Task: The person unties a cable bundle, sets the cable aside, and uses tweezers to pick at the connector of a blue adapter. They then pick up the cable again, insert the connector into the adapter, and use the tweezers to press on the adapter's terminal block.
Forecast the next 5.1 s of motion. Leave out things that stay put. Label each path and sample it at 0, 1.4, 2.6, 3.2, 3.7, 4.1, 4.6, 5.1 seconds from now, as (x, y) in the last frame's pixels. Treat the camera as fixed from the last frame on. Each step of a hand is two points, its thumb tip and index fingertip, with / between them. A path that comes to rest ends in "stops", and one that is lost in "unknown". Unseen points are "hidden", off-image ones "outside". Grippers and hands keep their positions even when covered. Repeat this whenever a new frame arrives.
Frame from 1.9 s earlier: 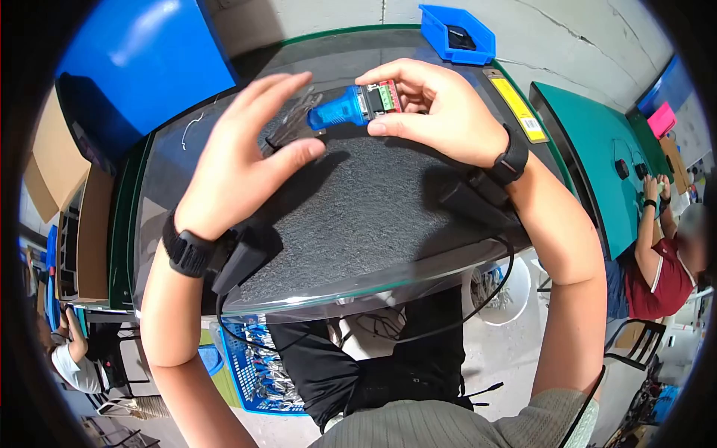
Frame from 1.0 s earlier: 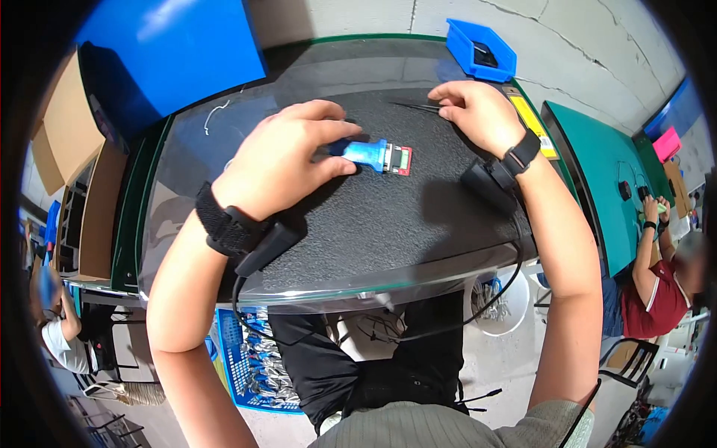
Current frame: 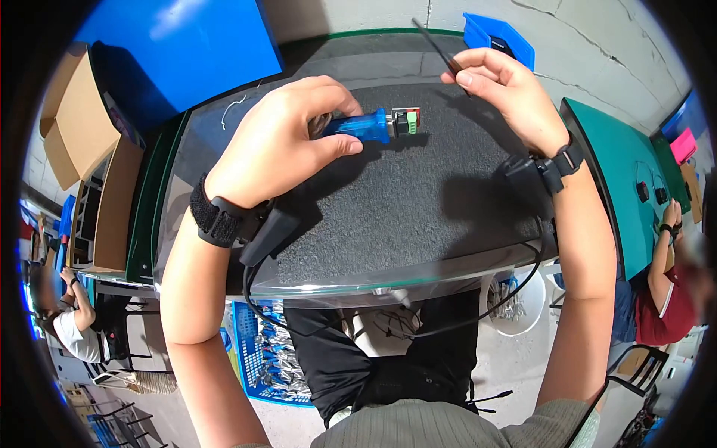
blue serial adapter with cable and terminal block: (371, 125) (380, 143) (382, 143) (380, 132) (380, 132) (381, 134) stops
black tweezers: (444, 58) (489, 94) (491, 120) (478, 66) (478, 68) stops
left hand: (349, 150)/(349, 117) (370, 149)/(375, 138) (369, 150)/(376, 140) (365, 142)/(373, 130) (367, 142)/(375, 128) (368, 144)/(374, 129) stops
right hand: (459, 79)/(451, 66) (447, 113)/(457, 95) (441, 134)/(458, 118) (470, 61)/(459, 63) (466, 68)/(455, 66) (446, 86)/(444, 74) (448, 84)/(448, 73) (462, 70)/(452, 67)

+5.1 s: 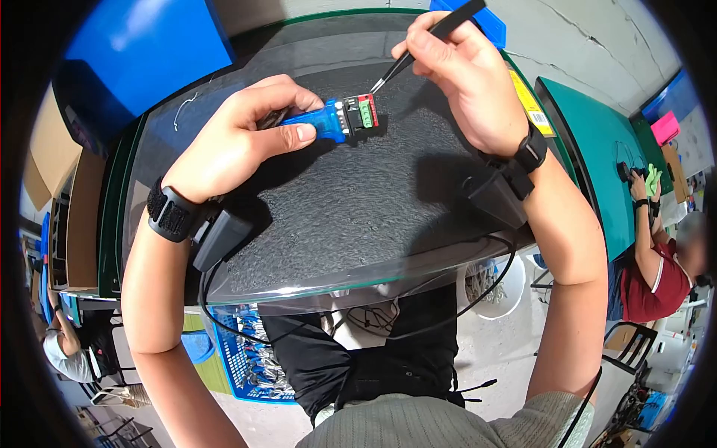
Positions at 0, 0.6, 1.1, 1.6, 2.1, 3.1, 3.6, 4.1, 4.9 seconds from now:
blue serial adapter with cable and terminal block: (328, 121) (328, 119) (326, 118) (327, 117) (329, 119) (324, 114) (325, 115) (325, 115) (313, 100)
black tweezers: (429, 40) (468, 29) (428, 42) (447, 32) (436, 40) (431, 44) (426, 49) (426, 58) (442, 78)
left hand: (309, 133)/(315, 120) (313, 134)/(315, 116) (311, 131)/(311, 116) (312, 130)/(314, 116) (313, 133)/(315, 118) (312, 128)/(317, 114) (312, 128)/(317, 116) (311, 127)/(315, 115) (300, 114)/(308, 104)
right hand: (412, 38)/(402, 36) (470, 15)/(459, 24) (418, 41)/(402, 39) (443, 19)/(429, 27) (436, 26)/(417, 38) (398, 56)/(391, 47) (391, 66)/(386, 55) (391, 74)/(389, 62) (400, 93)/(399, 81)

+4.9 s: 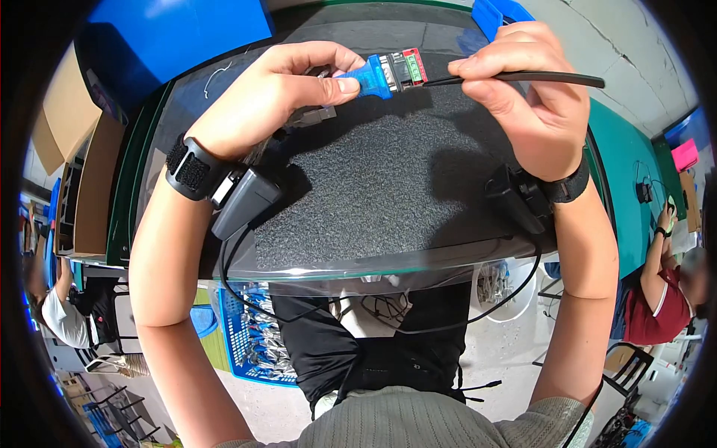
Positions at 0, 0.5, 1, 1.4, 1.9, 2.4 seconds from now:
black tweezers: (510, 76) (497, 73) (518, 59) (481, 50) (477, 64) (471, 82)
right hand: (467, 84)/(470, 72) (458, 84)/(457, 69) (488, 62)/(482, 41) (469, 36)/(463, 47) (454, 75)/(457, 38) (436, 96)/(429, 43)

